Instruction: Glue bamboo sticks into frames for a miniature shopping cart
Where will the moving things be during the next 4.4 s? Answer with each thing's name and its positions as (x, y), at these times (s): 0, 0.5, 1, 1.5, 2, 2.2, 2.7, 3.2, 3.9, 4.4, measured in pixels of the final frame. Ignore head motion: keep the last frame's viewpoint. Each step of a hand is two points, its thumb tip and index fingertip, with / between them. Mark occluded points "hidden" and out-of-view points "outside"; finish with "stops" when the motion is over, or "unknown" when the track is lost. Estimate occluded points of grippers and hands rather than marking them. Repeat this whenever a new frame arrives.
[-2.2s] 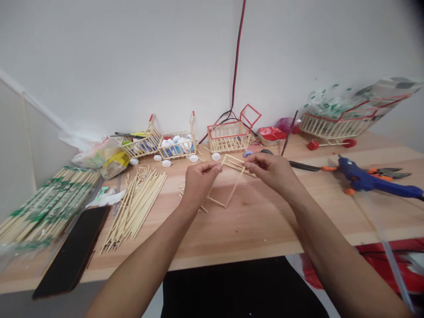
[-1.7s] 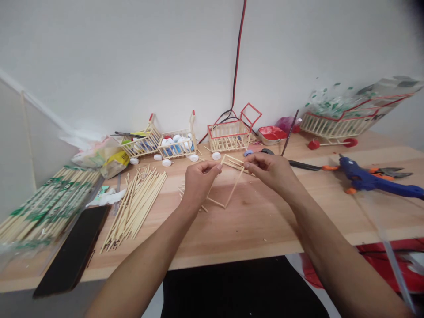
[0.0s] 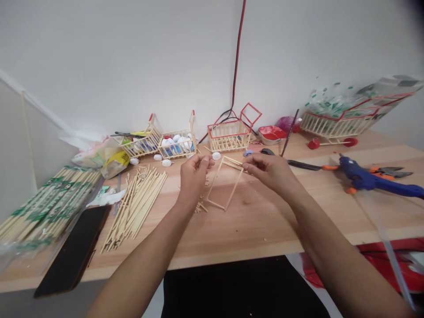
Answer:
rectangular bamboo stick frame: (225, 183) (224, 183) (230, 183) (229, 192) (230, 198) (230, 199) (230, 201) (231, 202) (236, 204) (237, 204)
left hand: (209, 156)/(213, 158) (209, 156)/(214, 154) (214, 153)/(220, 152) (220, 161)/(220, 170) (214, 176)/(211, 183) (214, 177)/(211, 185) (214, 180)/(215, 184) (213, 182)/(215, 186) (215, 183)/(219, 183) (214, 190)/(215, 190)
right hand: (244, 165)/(244, 170) (244, 166)/(244, 170) (248, 161)/(249, 167) (229, 161)/(229, 166) (223, 171)/(225, 176) (221, 173)/(221, 178) (228, 165)/(226, 162) (233, 189)/(235, 191) (237, 189)/(238, 193) (237, 189)/(238, 193)

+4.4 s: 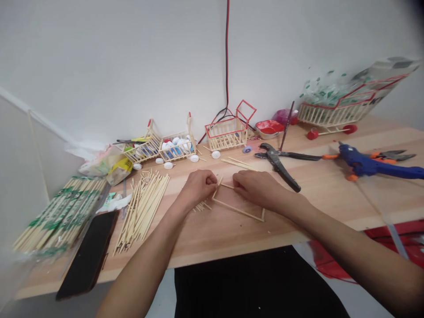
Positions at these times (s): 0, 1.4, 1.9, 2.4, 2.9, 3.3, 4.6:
left hand: (216, 188)/(217, 188) (216, 190)/(222, 188) (216, 191)/(222, 189) (216, 191)/(222, 189) (215, 189)/(222, 186) (212, 188)/(220, 187) (221, 192)/(226, 193)
right hand: (238, 185)/(240, 189) (235, 189)/(238, 190) (234, 217)/(220, 207) (230, 218)/(219, 209) (229, 205)/(232, 210) (236, 201)/(237, 206) (238, 198)/(239, 204)

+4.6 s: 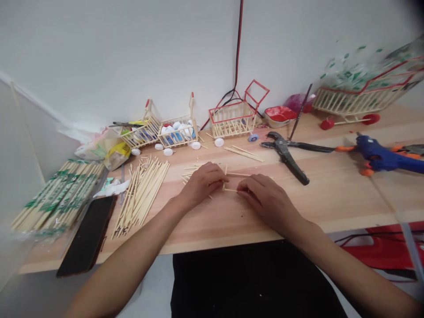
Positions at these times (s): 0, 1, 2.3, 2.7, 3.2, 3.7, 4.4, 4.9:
left hand: (222, 181)/(227, 183) (224, 180)/(226, 185) (234, 184)/(217, 194) (231, 184)/(221, 187) (229, 182)/(221, 184) (230, 181)/(219, 180) (230, 181)/(219, 184) (231, 181)/(219, 185)

